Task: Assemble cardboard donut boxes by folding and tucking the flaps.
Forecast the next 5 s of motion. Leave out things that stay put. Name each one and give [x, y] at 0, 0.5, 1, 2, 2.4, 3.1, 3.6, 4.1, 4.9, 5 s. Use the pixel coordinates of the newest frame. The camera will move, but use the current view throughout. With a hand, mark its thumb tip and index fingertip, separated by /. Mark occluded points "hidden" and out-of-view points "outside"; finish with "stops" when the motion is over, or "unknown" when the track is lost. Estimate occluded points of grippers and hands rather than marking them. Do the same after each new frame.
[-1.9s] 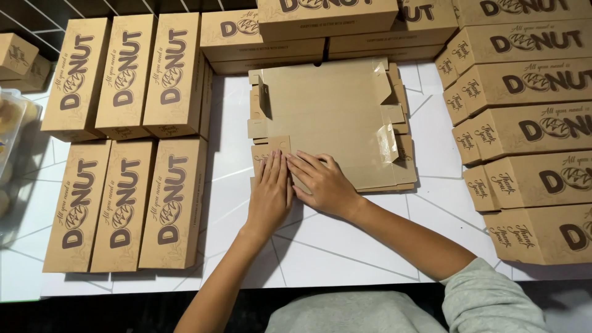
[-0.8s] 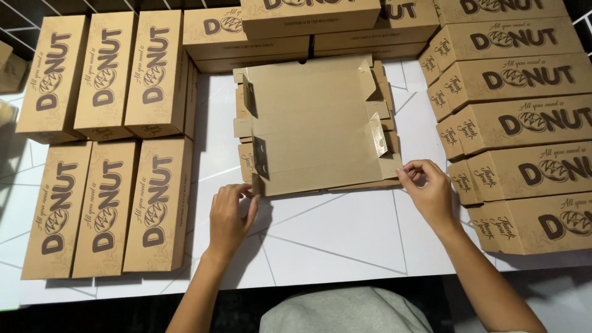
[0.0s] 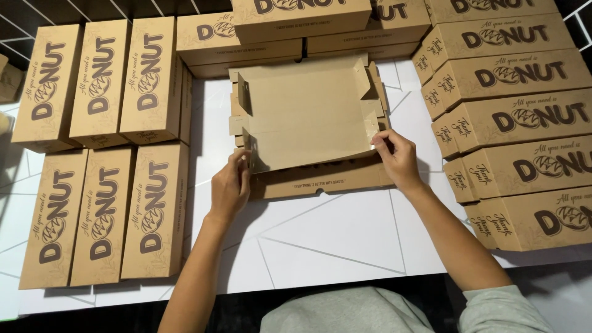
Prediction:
brown cardboard donut box: [307, 116] [307, 116] [301, 114] [300, 115] [297, 112] [294, 111] [297, 112] [297, 112] [302, 114] [303, 114]
left hand: [245, 167]/[245, 153] [255, 170]/[253, 164] [360, 161]/[361, 144] [348, 158]/[353, 141] [227, 151]/[224, 154] [234, 154]/[238, 157] [242, 160]/[237, 163] [242, 155]/[238, 159] [240, 112]/[254, 122] [246, 115]/[250, 122]
right hand: [374, 136]/[371, 142] [370, 145]/[371, 150] [372, 147]/[368, 142] [370, 146]/[371, 141] [254, 174]/[242, 158] [247, 168]/[230, 150] [262, 169]/[253, 144] [362, 142]/[369, 134] [367, 100]/[351, 110] [355, 98]/[351, 110]

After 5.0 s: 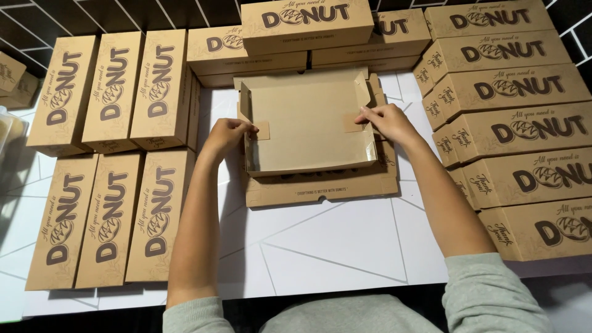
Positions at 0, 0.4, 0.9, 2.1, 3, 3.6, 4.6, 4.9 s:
brown cardboard donut box: [308, 122] [309, 122] [309, 119] [318, 114] [314, 112] [297, 109] [288, 112] [290, 113]
left hand: [253, 123]/[256, 130] [251, 120]/[245, 118] [244, 110]/[236, 102] [250, 132]/[258, 122] [254, 110]/[252, 108] [261, 107]/[254, 91] [349, 131]/[351, 119] [349, 133]/[351, 121]
right hand: [359, 108]/[355, 119] [352, 110]/[365, 104] [362, 103]/[368, 100] [378, 115]/[375, 114] [374, 111]/[370, 112] [345, 116]/[353, 114] [356, 118]/[359, 112] [356, 119]/[358, 115]

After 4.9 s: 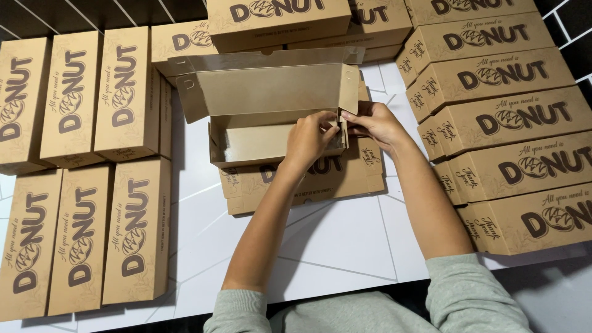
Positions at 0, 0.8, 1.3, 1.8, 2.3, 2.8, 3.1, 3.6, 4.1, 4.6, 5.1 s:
brown cardboard donut box: [273, 111] [285, 109] [296, 111] [299, 111] [299, 111] [301, 113] [300, 119] [281, 112] [233, 131] [237, 124] [229, 117]
left hand: [335, 130]/[336, 116] [215, 115]/[210, 132] [238, 136]/[231, 134] [233, 140]/[231, 138] [233, 136]/[233, 136] [243, 137]/[238, 135] [238, 133]/[232, 134] [281, 118]/[266, 97] [294, 124]/[288, 133] [296, 135]/[287, 129] [292, 127]/[286, 127]
right hand: [341, 115]/[343, 109] [352, 117]/[357, 130] [269, 134]/[255, 127] [256, 143]/[234, 128] [254, 142]/[233, 127] [251, 143]/[231, 128] [279, 132]/[270, 112] [365, 90]/[357, 73] [300, 123]/[285, 114] [310, 124]/[314, 117] [312, 126]/[311, 118]

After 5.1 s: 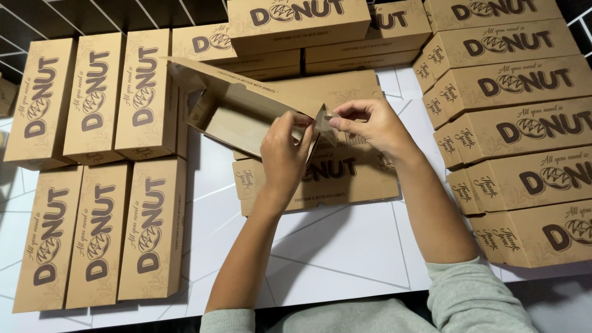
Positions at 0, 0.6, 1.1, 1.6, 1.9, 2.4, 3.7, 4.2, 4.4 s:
brown cardboard donut box: [252, 113] [252, 113] [251, 104] [298, 111] [318, 105] [365, 108] [366, 105] [355, 105] [334, 107]
left hand: [313, 125]/[307, 124] [318, 127]/[313, 124] [320, 126]/[318, 116] [243, 103]/[209, 77] [239, 116]/[240, 106] [289, 137]/[294, 122] [304, 129]/[298, 121] [301, 129]/[285, 116] [265, 122]/[260, 107]
right hand: [333, 124]/[332, 116] [329, 128]/[327, 118] [321, 129]/[320, 123] [375, 101]/[379, 101] [385, 89]/[391, 92] [311, 138]/[314, 139] [308, 126]/[306, 113] [313, 129]/[299, 116] [324, 140]/[309, 127]

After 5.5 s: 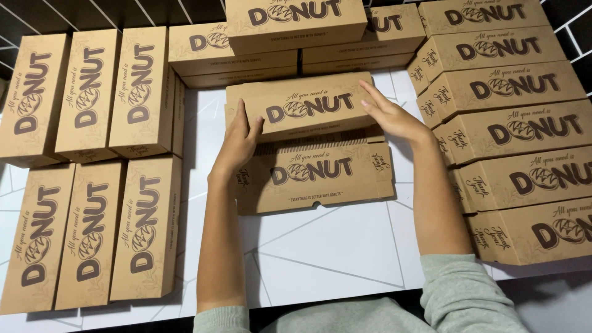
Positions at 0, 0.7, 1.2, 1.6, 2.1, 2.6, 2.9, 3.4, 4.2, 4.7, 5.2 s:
brown cardboard donut box: [307, 109] [301, 103] [301, 101] [300, 99] [300, 100] [300, 98] [299, 99] [295, 100] [295, 101] [259, 144] outside
left hand: [260, 115]/[243, 100] [233, 95]/[228, 96] [238, 103]/[227, 102] [237, 100]/[226, 102] [250, 102]/[230, 100] [245, 105]/[230, 105] [244, 102]/[230, 105] [247, 111]/[227, 106] [287, 126]/[279, 106] [258, 188]/[233, 154] [14, 284]/outside
right hand: [361, 105]/[360, 82] [366, 108]/[358, 80] [367, 107]/[356, 82] [366, 101]/[355, 74] [361, 108]/[353, 81] [365, 102]/[355, 76] [361, 100]/[349, 72] [356, 117]/[354, 83] [352, 100]/[355, 97] [364, 93]/[346, 102] [356, 99]/[344, 106]

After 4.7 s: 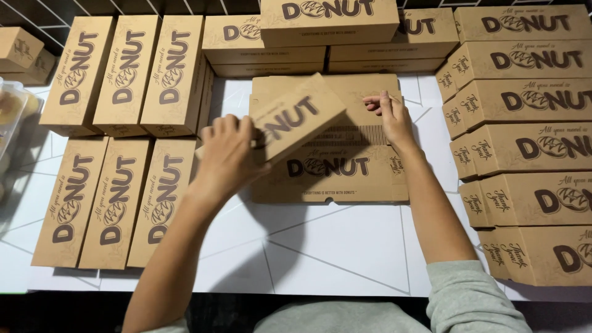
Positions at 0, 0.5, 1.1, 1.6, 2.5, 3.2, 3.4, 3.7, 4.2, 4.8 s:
brown cardboard donut box: [273, 128] [25, 203] [53, 184] stops
flat brown cardboard donut box blank: [328, 139] [328, 139] [328, 139] [321, 127] [321, 123] [339, 112] [325, 130] [328, 126] [326, 119] [325, 117]
left hand: [268, 173]/[248, 137] [43, 235]/outside [92, 190]/[31, 178] [293, 192]/[302, 164] [267, 172]/[276, 158] [227, 67]/[197, 47] [303, 192]/[298, 159] [297, 186]/[303, 176] [308, 174]/[314, 150] [311, 169]/[291, 140]
right hand: [382, 91]/[363, 99] [373, 96]/[360, 102] [359, 108]/[355, 105] [330, 197]/[327, 156] [404, 162]/[381, 143] [458, 40]/[470, 38] [395, 70]/[406, 66] [382, 84]/[393, 67] [314, 180]/[315, 152] [332, 170]/[345, 142]

